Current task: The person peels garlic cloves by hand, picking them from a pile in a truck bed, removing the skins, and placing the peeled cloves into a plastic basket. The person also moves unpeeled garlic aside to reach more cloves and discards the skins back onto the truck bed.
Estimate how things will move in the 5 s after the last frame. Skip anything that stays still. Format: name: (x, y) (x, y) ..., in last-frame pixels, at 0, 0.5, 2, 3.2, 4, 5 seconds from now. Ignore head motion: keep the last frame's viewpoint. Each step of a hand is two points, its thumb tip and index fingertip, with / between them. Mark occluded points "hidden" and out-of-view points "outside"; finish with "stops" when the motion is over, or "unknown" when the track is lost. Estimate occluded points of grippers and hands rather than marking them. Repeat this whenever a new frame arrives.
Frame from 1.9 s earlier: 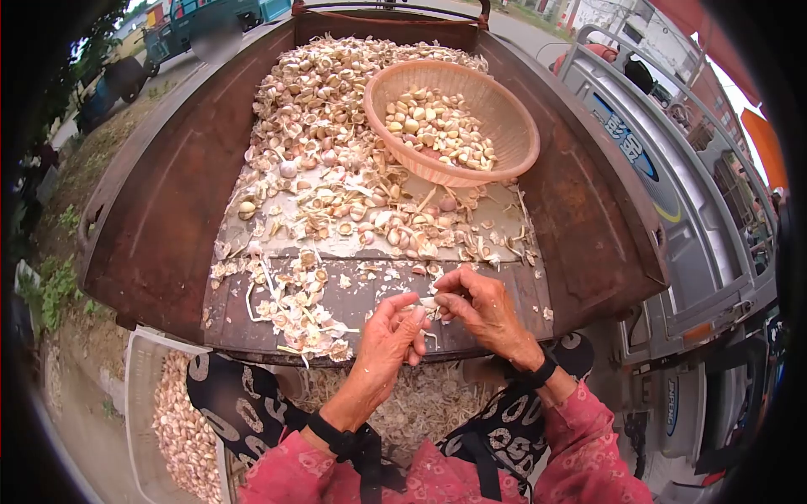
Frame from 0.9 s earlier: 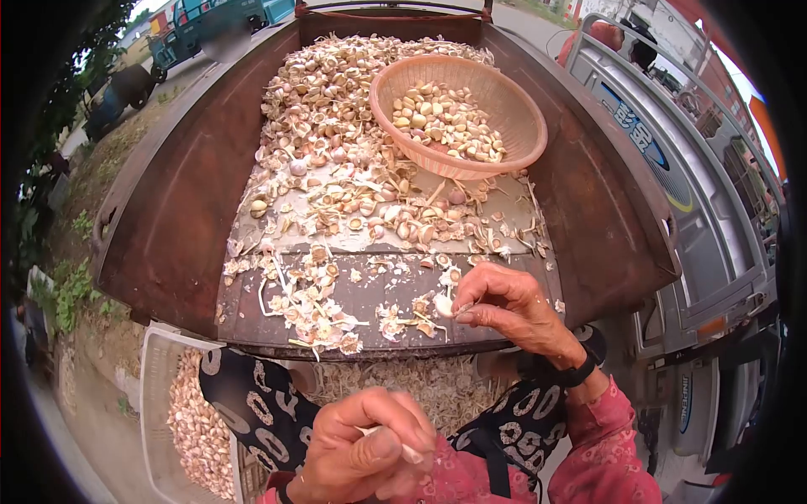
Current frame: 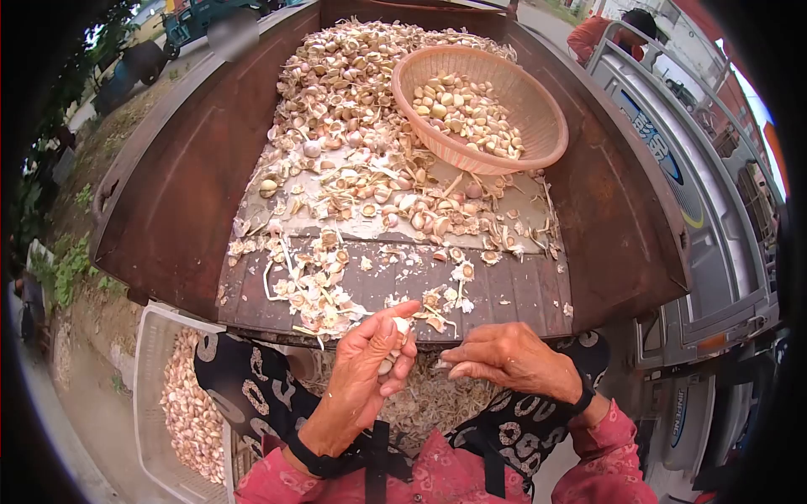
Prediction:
pale garlic clove: (386, 365) (365, 359) (387, 337) (381, 326) (379, 314) hidden
pale garlic clove: (401, 328) (376, 341) (395, 318) (387, 311) (383, 297) hidden
pale garlic clove: hidden (440, 220) (405, 298) (398, 293) (385, 280) (388, 280)
small garlic clove: hidden hidden hidden hidden (419, 243) (439, 256)
left hand: (388, 319)/(413, 312) (376, 330)/(389, 326) (398, 274)/(421, 283) (393, 271)/(411, 275) (383, 258)/(395, 259) (421, 277)/(413, 267)
right hand: (462, 367)/(453, 351) (454, 236)/(445, 221) (453, 279)/(446, 255) outside/(472, 503) (426, 254)/(422, 242) (447, 263)/(435, 247)

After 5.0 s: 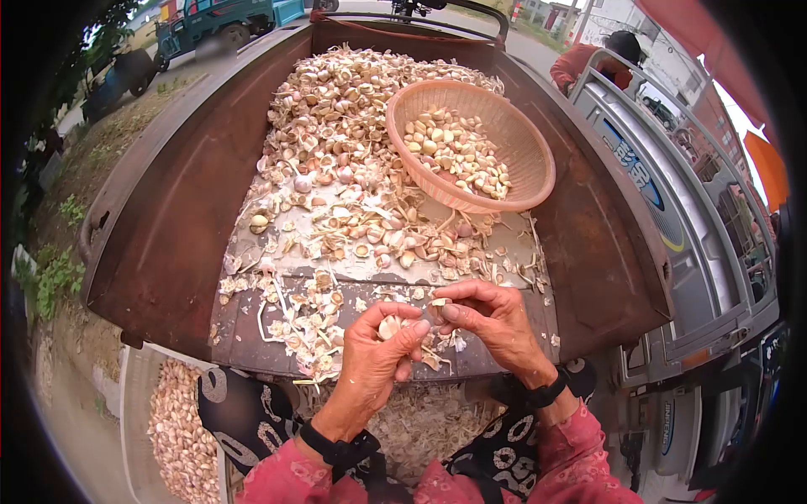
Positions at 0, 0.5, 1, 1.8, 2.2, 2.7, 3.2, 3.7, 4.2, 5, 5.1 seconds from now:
papery garlic piece with stem: hidden hidden hidden hidden hidden (336, 340) (339, 471) (376, 405) (397, 365) hidden hidden
white garlic clove: hidden hidden hidden hidden hidden hidden hidden (406, 266) (531, 438) (383, 356) (374, 347)

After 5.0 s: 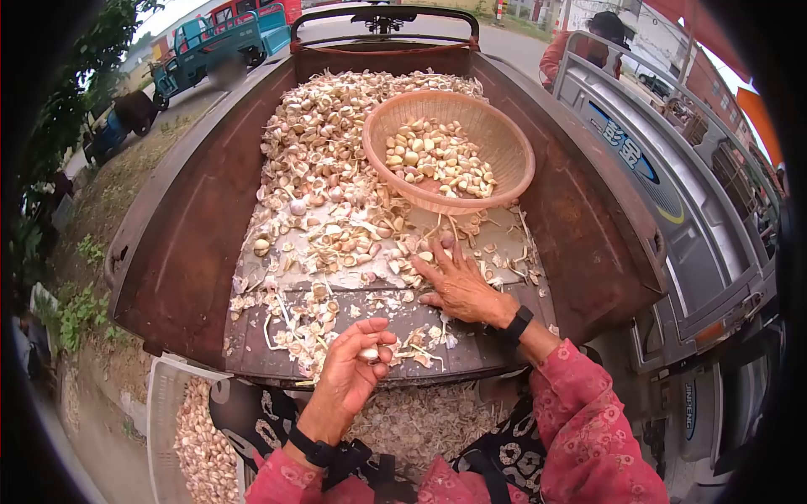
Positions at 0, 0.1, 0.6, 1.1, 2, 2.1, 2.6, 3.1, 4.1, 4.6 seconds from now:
small purple garlic bulb: (446, 239) (446, 239) (446, 239) (446, 239) (446, 239) (446, 239) (446, 239) (446, 239) (392, 321) hidden
white garlic clove: (368, 354) (362, 347) (359, 342) (361, 344) (385, 372) (387, 373) (379, 383) (388, 388) hidden hidden
cream garlic clove: hidden hidden hidden hidden (394, 342) (396, 344) (390, 352) (401, 362) hidden hidden
long cream garlic clove: hidden hidden hidden hidden (412, 342) (417, 341) (449, 420) hidden hidden hidden
left hand: (372, 335)/(381, 324) (366, 329)/(373, 317) (362, 323)/(370, 317) (363, 324)/(372, 319) (392, 339)/(401, 347) (384, 338)/(398, 344) (376, 345)/(397, 343) (387, 352)/(404, 355) (376, 340)/(387, 326) outside
right hand: (424, 300)/(417, 261) (431, 322)/(418, 288) (427, 273)/(424, 267) (444, 253)/(451, 247) (413, 351)/(408, 339) (420, 348)/(413, 336) (473, 422)/(453, 401) outside (410, 328)/(405, 307) outside

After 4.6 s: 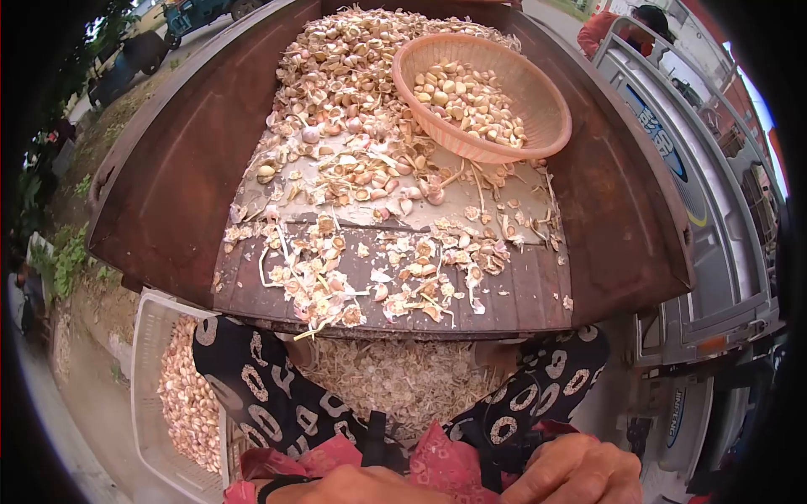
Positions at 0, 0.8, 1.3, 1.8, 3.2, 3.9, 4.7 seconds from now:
pinkish garlic clove: hidden hidden hidden hidden (343, 259) (417, 298) hidden
left hand: outside outside outside (166, 382)/(140, 358) outside outside (369, 309)/(381, 308)
right hand: outside outside outside (388, 297)/(378, 287) (345, 263)/(346, 264) (425, 307)/(413, 302) (449, 303)/(443, 289)

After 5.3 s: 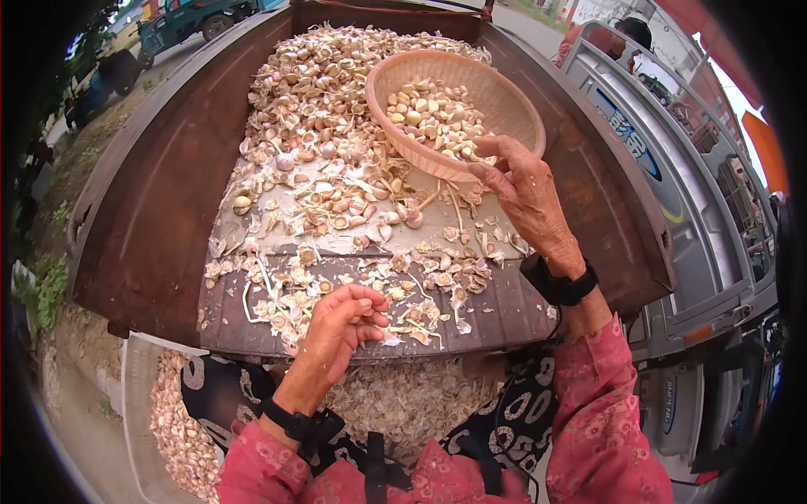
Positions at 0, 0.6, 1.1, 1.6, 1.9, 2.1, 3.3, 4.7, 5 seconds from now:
left hand: (366, 300)/(376, 298) (372, 279)/(396, 287) (390, 291)/(406, 294) (414, 316)/(410, 307) (394, 312)/(397, 310) (326, 279)/(338, 279) (287, 280)/(292, 269) unknown
right hand: (474, 174)/(477, 164) (439, 257)/(442, 247) (467, 279)/(464, 266) (424, 298)/(413, 293) (409, 300)/(392, 297) (382, 289)/(368, 284) (415, 223)/(423, 211) unknown

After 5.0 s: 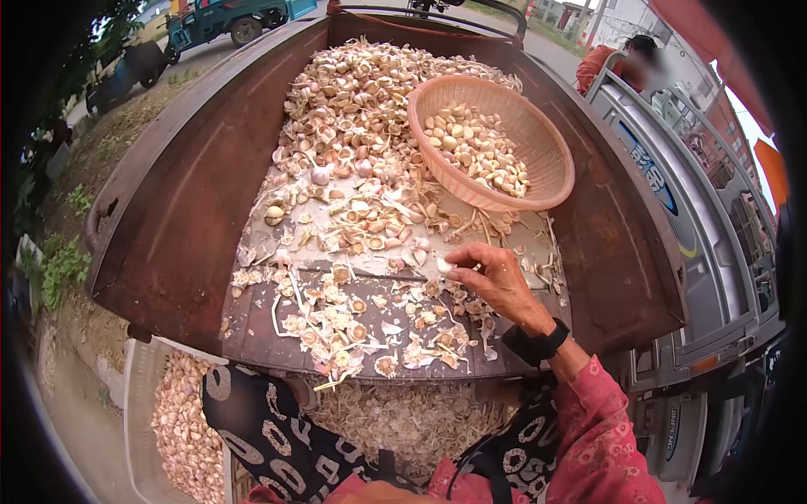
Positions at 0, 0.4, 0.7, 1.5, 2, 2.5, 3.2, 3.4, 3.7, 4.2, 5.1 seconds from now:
garlic clove with loose white skin: hidden (425, 326) (442, 420) (431, 476) (408, 347) (407, 332) (398, 328) (393, 323) (392, 317) (373, 314) (375, 321)
papery garlic clove: hidden hidden hidden (463, 299) (476, 352) (492, 434) hidden hidden hidden hidden hidden

